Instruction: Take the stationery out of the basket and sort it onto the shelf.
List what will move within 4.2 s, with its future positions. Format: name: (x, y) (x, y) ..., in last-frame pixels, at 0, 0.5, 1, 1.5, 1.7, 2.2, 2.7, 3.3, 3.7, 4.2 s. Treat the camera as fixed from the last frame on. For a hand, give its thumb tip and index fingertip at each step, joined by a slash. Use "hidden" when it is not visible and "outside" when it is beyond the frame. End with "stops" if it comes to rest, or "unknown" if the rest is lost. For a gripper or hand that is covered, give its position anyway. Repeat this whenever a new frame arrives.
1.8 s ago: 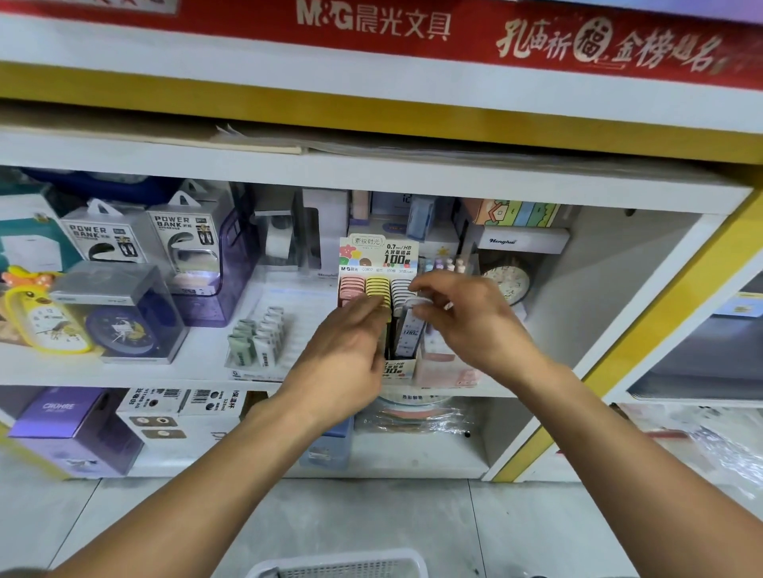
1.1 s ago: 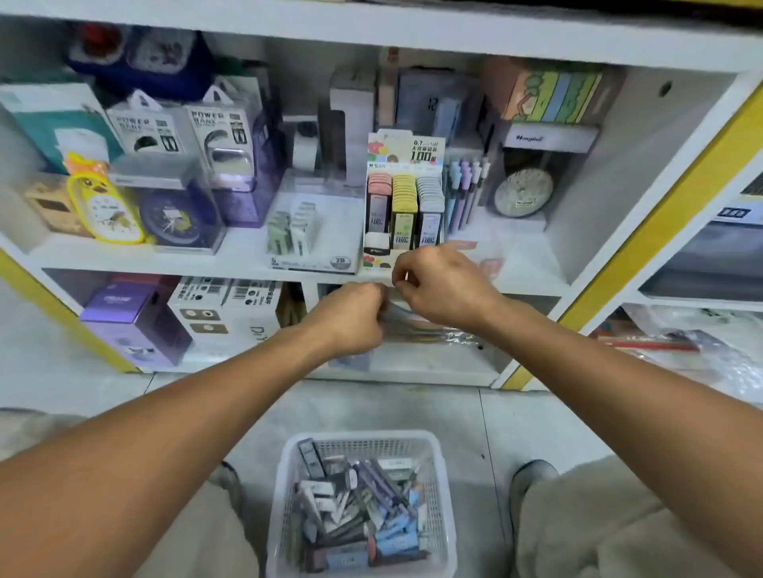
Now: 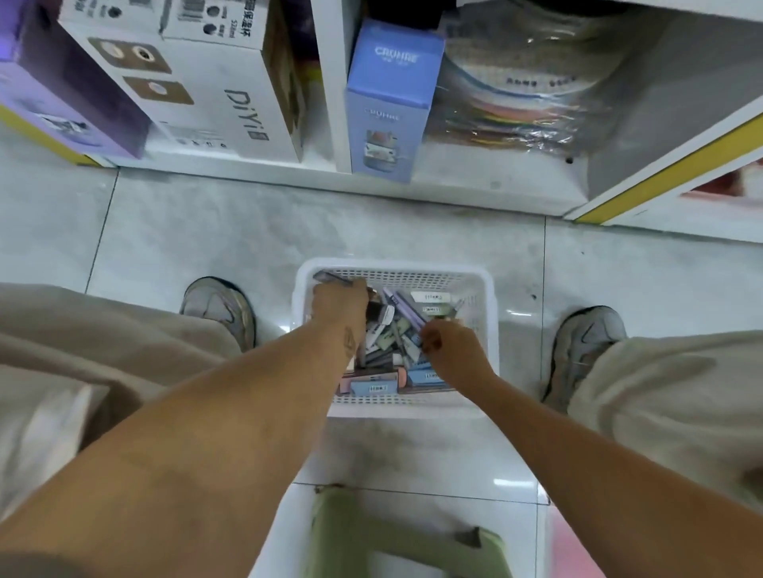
bunch of pens, erasers and lead cases: hidden hidden hidden (381, 326) (379, 324) (382, 306) (440, 226) outside outside outside
white eraser: hidden hidden hidden hidden hidden (385, 341) (480, 258) outside outside outside
left hand: (357, 279)/(358, 292) (362, 312)/(357, 296) (376, 352)/(366, 299) (384, 344)/(370, 315) (375, 342)/(375, 320) (400, 325)/(399, 308) (496, 236)/(484, 223) outside outside outside
right hand: (435, 344)/(422, 337) (451, 338)/(442, 325) (433, 358)/(439, 317) (425, 352)/(430, 323) (434, 348)/(432, 323) (444, 341)/(436, 317) (476, 299)/(460, 276) outside unknown

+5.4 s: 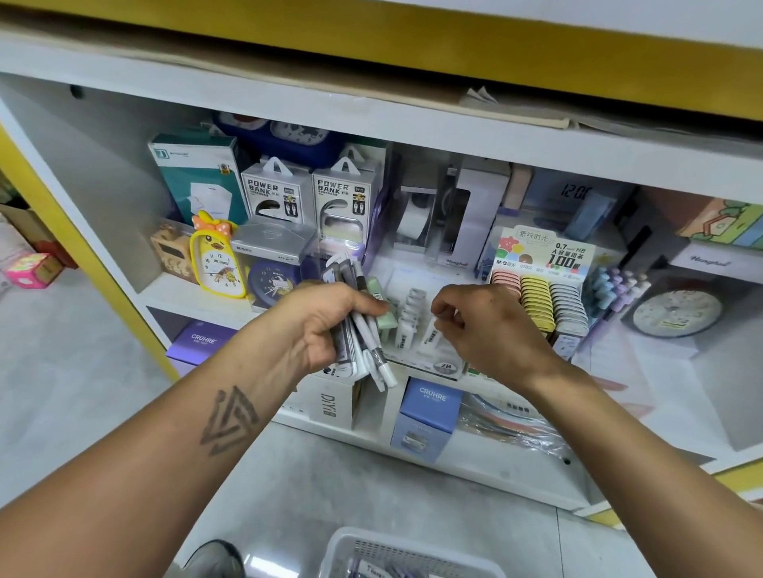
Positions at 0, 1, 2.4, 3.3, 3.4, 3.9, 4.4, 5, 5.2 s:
bunch of pens, erasers and lead cases: (355, 324) (349, 320) (325, 328) (414, 322) (436, 326) (535, 354) (540, 368) stops
green eraser: (380, 304) (451, 310) (388, 301) hidden hidden hidden hidden hidden hidden
grey pen with white cap: hidden hidden (344, 329) (514, 311) (540, 315) (676, 321) (639, 331) hidden hidden
white eraser: hidden hidden hidden hidden hidden (555, 361) (571, 371) (585, 378) (589, 370)
left hand: (388, 317)/(384, 298) (379, 315)/(383, 309) (352, 320)/(351, 313) (442, 314)/(443, 309) (471, 318)/(479, 315) (567, 347)/(576, 339) (569, 373)/(591, 368) (581, 376)/(599, 359) (575, 366)/(596, 356)
right hand: (440, 319)/(433, 319) (462, 298)/(462, 289) (401, 287)/(394, 282) (540, 256)/(542, 248) (575, 262)/(575, 254) (708, 291)/(723, 283) (669, 306)/(675, 307) (577, 338)/(582, 348) (597, 338)/(596, 334)

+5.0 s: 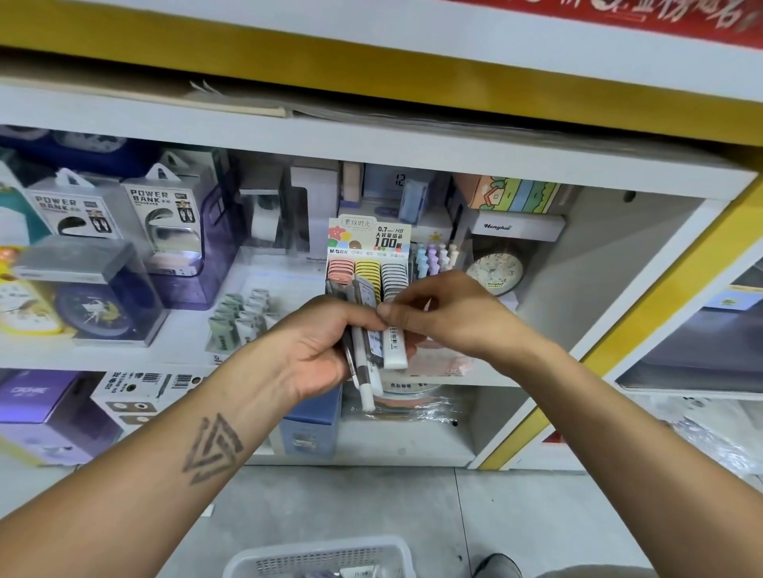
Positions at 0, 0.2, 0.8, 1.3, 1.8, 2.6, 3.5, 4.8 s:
bunch of pens, erasers and lead cases: (362, 340) (358, 337) (297, 324) (191, 311) (162, 322) (102, 383) (246, 353) (286, 315)
white eraser: (395, 341) (395, 333) (369, 278) (297, 280) (283, 305) hidden hidden hidden
white-capped pencil lead case: (371, 319) (368, 316) hidden hidden hidden (123, 356) (338, 277) hidden
left hand: (389, 340)/(407, 322) (382, 332)/(403, 319) (327, 305)/(338, 298) (225, 268)/(217, 275) (188, 292)/(193, 295) (142, 339)/(166, 343) (273, 326)/(278, 330) (312, 302)/(300, 283)
right hand: (381, 307)/(391, 315) (396, 303)/(398, 300) (391, 273)/(389, 259) (323, 266)/(313, 252) (291, 293)/(287, 288) (153, 322)/(168, 314) (369, 242)/(365, 233) (344, 320)/(332, 274)

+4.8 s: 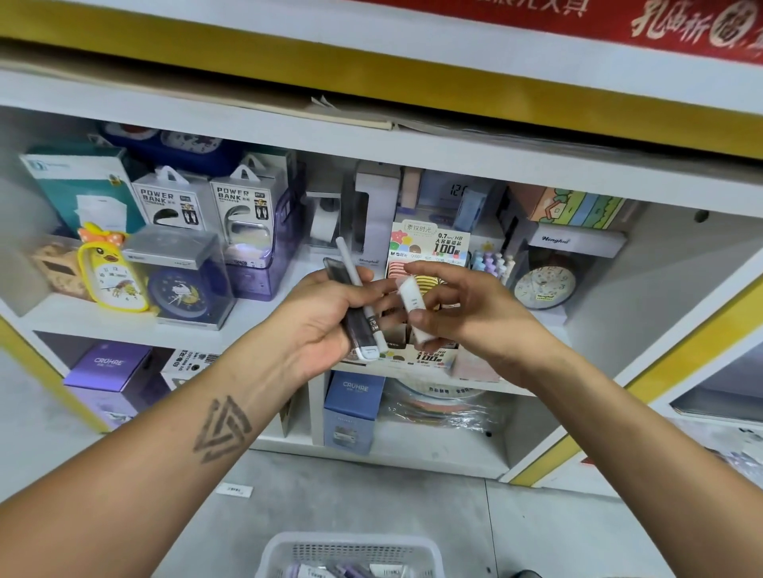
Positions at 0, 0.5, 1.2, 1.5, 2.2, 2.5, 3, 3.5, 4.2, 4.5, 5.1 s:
bunch of pens, erasers and lead cases: (359, 310) (273, 302) (260, 321) (269, 321) hidden hidden hidden hidden hidden hidden hidden
white eraser: (416, 310) (350, 303) (347, 280) (340, 295) hidden hidden hidden hidden hidden hidden hidden
grey pen with white cap: (360, 292) (281, 299) (266, 312) (275, 305) (300, 299) (316, 268) (497, 285) (517, 305) hidden hidden hidden
white-capped pencil lead case: (353, 312) (273, 307) (266, 329) (276, 332) (285, 326) (316, 313) (372, 332) (451, 346) (451, 293) (466, 279) (448, 331)
left hand: (383, 299)/(374, 281) (290, 273)/(295, 268) (276, 291)/(290, 290) (275, 299)/(298, 293) (309, 301)/(321, 292) (338, 277)/(350, 278) (393, 282)/(426, 310) (463, 325)/(466, 313) (439, 291)/(435, 276) (413, 290)/(413, 274) (408, 323)/(435, 285)
right hand: (413, 318)/(403, 275) (366, 291)/(379, 284) (367, 262)/(350, 253) (356, 285)/(348, 281) (320, 274)/(328, 274) (344, 308)/(362, 286) (537, 244)/(525, 255) (532, 290)/(543, 277) (491, 282)/(489, 278) (501, 267)/(499, 245) (465, 316)/(461, 315)

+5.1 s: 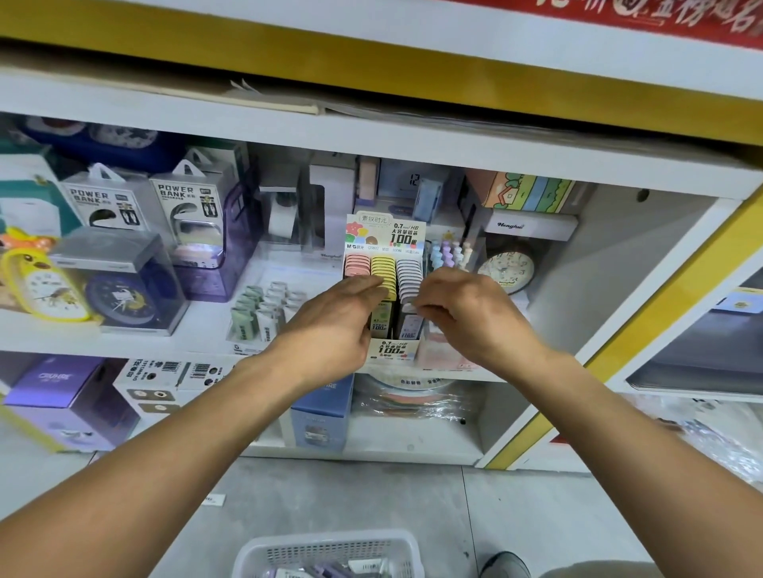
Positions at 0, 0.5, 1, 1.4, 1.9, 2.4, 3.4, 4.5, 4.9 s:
left hand: (363, 316)/(390, 276) (300, 360)/(321, 346) (162, 526)/(175, 508) (186, 526)/(209, 496) (206, 517)/(209, 495) outside outside outside outside
right hand: (421, 306)/(416, 305) (352, 342)/(326, 340) (264, 537)/(256, 543) outside outside outside outside outside outside

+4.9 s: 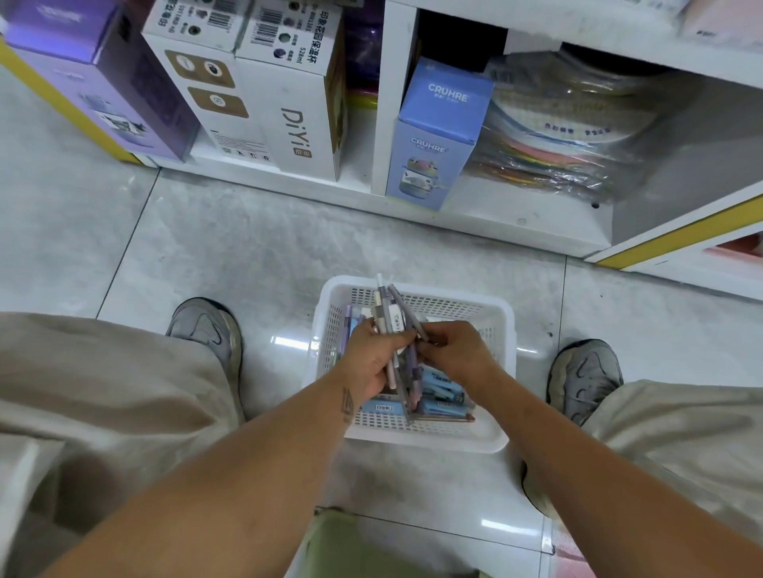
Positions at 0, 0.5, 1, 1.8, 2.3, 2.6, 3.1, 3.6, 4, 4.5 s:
bunch of purple and grey pens: (398, 346) (407, 295) (574, 84) outside outside outside outside outside outside outside
grey pen with white cap: (409, 313) (448, 293) (757, 111) outside outside outside hidden hidden hidden hidden
purple pen: hidden hidden (614, 110) outside outside outside outside outside outside outside
left hand: (416, 340)/(412, 332) (429, 296)/(427, 293) (648, 27)/(642, 21) outside outside outside outside outside outside outside
right hand: (420, 349)/(407, 334) (460, 313)/(465, 307) outside unknown

